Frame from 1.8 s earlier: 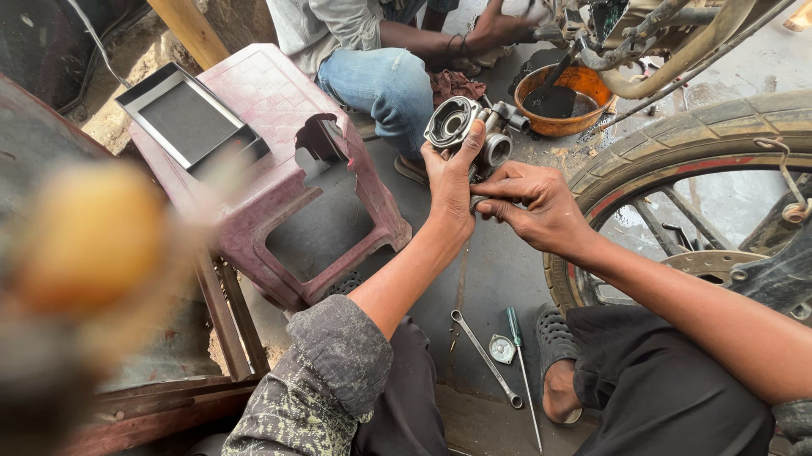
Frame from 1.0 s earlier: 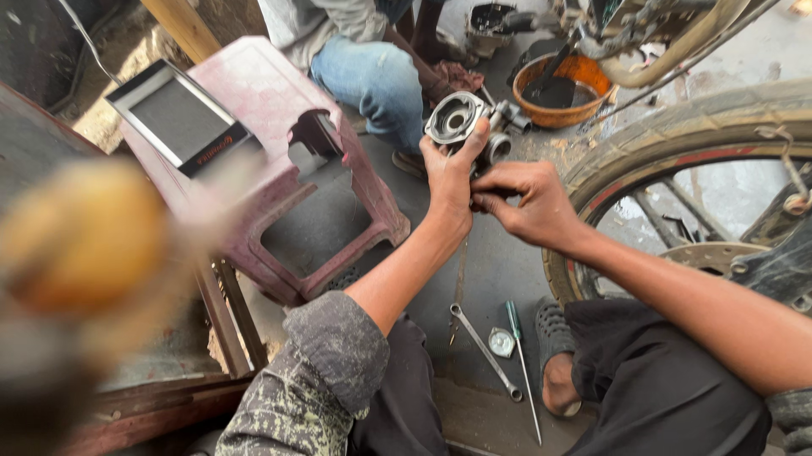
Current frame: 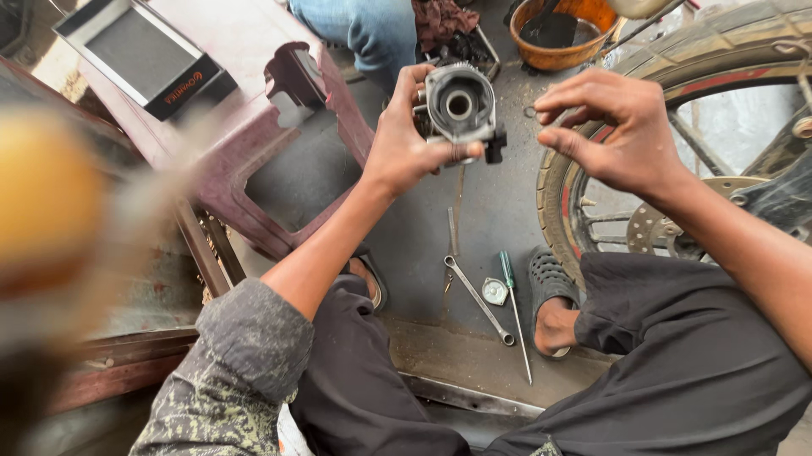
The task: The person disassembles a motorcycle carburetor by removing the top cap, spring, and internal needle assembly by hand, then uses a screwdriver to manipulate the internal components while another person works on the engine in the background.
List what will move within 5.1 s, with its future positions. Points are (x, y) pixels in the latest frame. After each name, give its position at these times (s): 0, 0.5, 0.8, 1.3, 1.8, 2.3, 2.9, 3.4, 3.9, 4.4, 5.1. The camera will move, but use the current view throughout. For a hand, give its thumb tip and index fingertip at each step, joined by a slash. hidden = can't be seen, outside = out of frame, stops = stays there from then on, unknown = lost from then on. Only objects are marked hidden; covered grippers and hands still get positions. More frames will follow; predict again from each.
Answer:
metal carburetor body: (459, 109) (503, 135) (490, 141) (488, 116) (476, 97) (488, 97) (471, 97) (476, 101) (471, 76) (468, 128) (440, 160)
green-handled screwdriver: (515, 309) (515, 309) (515, 309) (515, 309) (515, 309) (515, 309) (515, 309) (515, 309) (515, 309) (518, 287) (583, 128)
left hand: (489, 151)/(442, 67) (522, 180)/(481, 103) (503, 202)/(472, 93) (512, 170)/(487, 65) (502, 148)/(462, 36) (508, 145)/(476, 39) (501, 150)/(459, 41) (506, 153)/(462, 41) (492, 133)/(457, 35) (492, 174)/(453, 95) (460, 195)/(424, 136)
right hand: (540, 132)/(539, 105) (523, 165)/(505, 134) (514, 179)/(497, 146) (511, 160)/(502, 121) (504, 137)/(490, 114) (516, 135)/(501, 111) (499, 144)/(480, 106) (531, 42)/outside (490, 148)/(488, 152) (513, 271)/(523, 258) (578, 98)/(564, 73)

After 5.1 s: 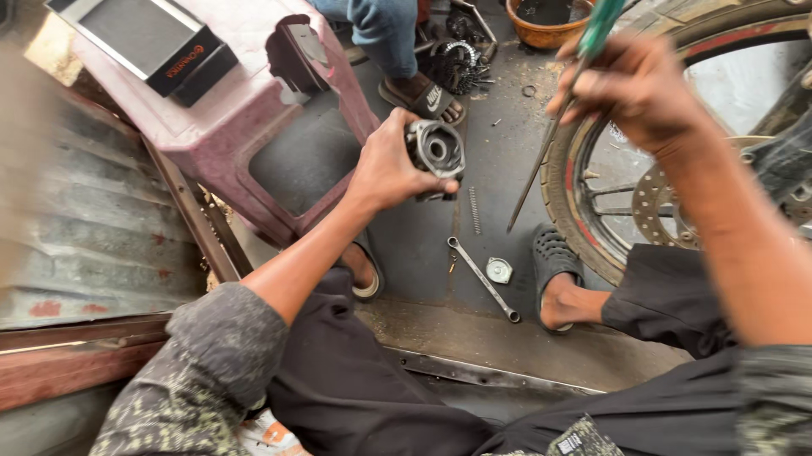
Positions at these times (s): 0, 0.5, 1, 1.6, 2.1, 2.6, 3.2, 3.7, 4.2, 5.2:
metal carburetor body: (435, 152) (448, 172) (448, 164) (449, 162) (450, 159) (445, 140) (448, 133) (448, 128) (448, 127) (444, 114)
green-handled screwdriver: (560, 117) (618, 67) (615, 161) (608, 166) (608, 168) (593, 178) (599, 164) (585, 193) (600, 176) hidden
left hand: (455, 187)/(418, 126) (465, 212)/(431, 148) (465, 206)/(436, 128) (467, 205)/(438, 129) (468, 203)/(437, 124) (465, 180)/(425, 104) (470, 174)/(431, 99) (472, 171)/(432, 91) (472, 168)/(432, 91) (471, 149)/(422, 89)
right hand: (578, 83)/(564, 55) (652, 28)/(666, 18) (624, 131)/(634, 106) (599, 144)/(618, 114) (598, 143)/(619, 110) (566, 168)/(577, 153) (560, 141)/(573, 119) (554, 165)/(562, 130) (582, 166)/(587, 126) (562, 76)/(566, 58)

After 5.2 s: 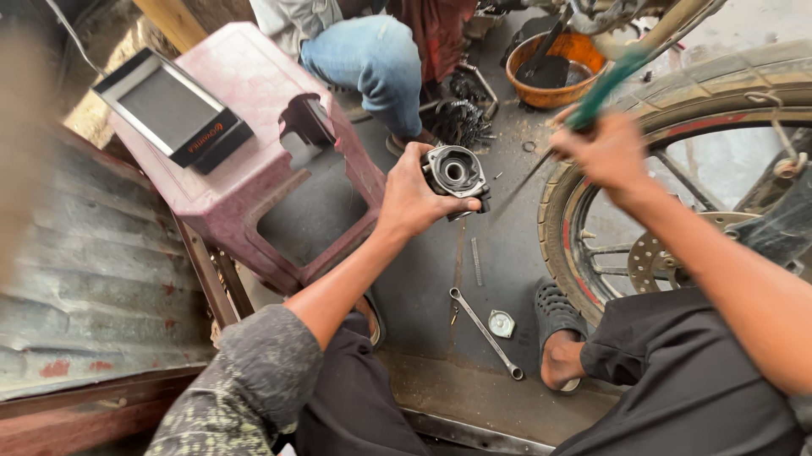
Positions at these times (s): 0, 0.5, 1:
green-handled screwdriver: (566, 133) (483, 275) (508, 336)
right hand: (557, 140)/(560, 125) (478, 260)/(484, 247) (501, 316)/(508, 306)

